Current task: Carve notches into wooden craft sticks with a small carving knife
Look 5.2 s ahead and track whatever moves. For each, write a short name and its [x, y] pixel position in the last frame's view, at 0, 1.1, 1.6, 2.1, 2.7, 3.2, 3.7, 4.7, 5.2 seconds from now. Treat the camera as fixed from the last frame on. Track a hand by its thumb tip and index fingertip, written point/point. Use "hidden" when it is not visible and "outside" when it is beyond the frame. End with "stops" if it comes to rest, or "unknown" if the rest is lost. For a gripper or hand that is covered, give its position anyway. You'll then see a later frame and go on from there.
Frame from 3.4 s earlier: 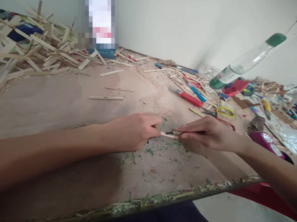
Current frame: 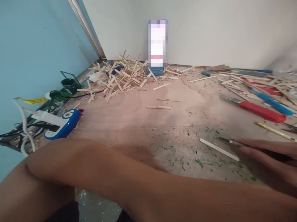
wooden craft stick: [219, 149] [219, 149] [217, 154] [216, 156] [206, 161] [211, 162] stops
small carving knife: hidden [261, 151] [264, 167] [262, 167] [260, 173] [254, 172] [248, 170] [248, 171] [248, 172]

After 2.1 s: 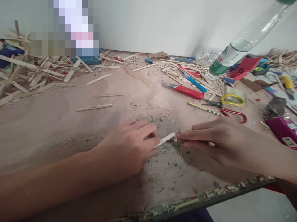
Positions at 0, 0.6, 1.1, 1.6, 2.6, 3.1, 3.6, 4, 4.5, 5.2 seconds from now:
wooden craft stick: [163, 141] [155, 150] [161, 148] [162, 149] [163, 148] [164, 147] [164, 147] [164, 147] [164, 147] [166, 146]
small carving knife: [189, 141] [187, 149] [184, 149] [181, 149] [179, 151] [181, 151] [180, 152] [180, 153] [182, 147] [180, 148]
left hand: [156, 142]/[155, 146] [162, 158]/[157, 139] [166, 159]/[159, 135] [163, 161]/[159, 135] [164, 161]/[161, 133] [164, 159]/[162, 133] [166, 160]/[162, 133] [165, 162]/[161, 132] [166, 162]/[161, 132] [164, 159]/[161, 134]
right hand: [184, 141]/[175, 145] [184, 149]/[169, 149] unknown

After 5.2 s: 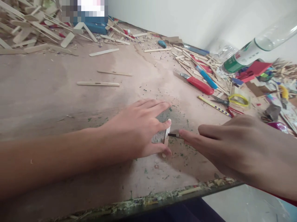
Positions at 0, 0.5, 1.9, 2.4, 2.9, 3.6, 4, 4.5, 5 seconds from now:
wooden craft stick: [167, 137] [164, 137] [167, 129] [167, 129] [169, 129] [160, 134] [163, 123] [165, 118] [165, 118]
small carving knife: [192, 139] [193, 141] hidden hidden [204, 143] [214, 143] [215, 139] [207, 137] [199, 116]
right hand: [204, 139]/[179, 136] [196, 143]/[180, 135] unknown

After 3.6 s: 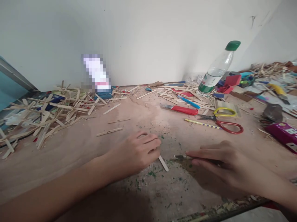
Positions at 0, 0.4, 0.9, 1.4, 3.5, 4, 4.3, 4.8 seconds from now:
wooden craft stick: [161, 160] [159, 150] [156, 146] [156, 146] [159, 149] stops
small carving knife: [197, 160] [197, 156] [192, 156] [180, 139] hidden hidden hidden [171, 146]
right hand: [192, 155]/[180, 157] [191, 158]/[182, 158] [188, 157]/[177, 156] [175, 138]/[170, 143] unknown

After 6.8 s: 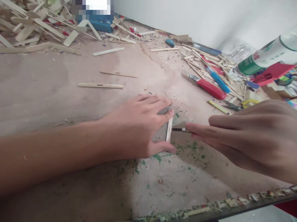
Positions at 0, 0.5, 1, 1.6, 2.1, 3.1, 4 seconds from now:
small carving knife: [200, 133] [198, 134] [197, 135] [195, 137] [197, 138] [195, 142] [192, 141]
right hand: [209, 135]/[189, 130] [205, 135]/[195, 138] unknown

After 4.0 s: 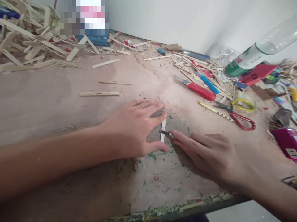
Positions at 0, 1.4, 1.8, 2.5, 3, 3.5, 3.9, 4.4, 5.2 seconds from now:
wooden craft stick: [163, 131] [172, 130] stops
small carving knife: [183, 139] [199, 137] [197, 135] [194, 135] stops
left hand: [169, 147]/[164, 115] [157, 122]/[156, 132] [158, 122]/[155, 133] [153, 122]/[153, 135] [153, 123]/[152, 136] [156, 124]/[151, 137] [156, 124]/[152, 137] [155, 124]/[152, 136] [152, 122]/[151, 136]
right hand: [177, 142]/[172, 135] [196, 138]/[184, 134] [196, 136]/[182, 131] [194, 137]/[184, 130] [192, 136]/[181, 130] [188, 136]/[180, 129] stops

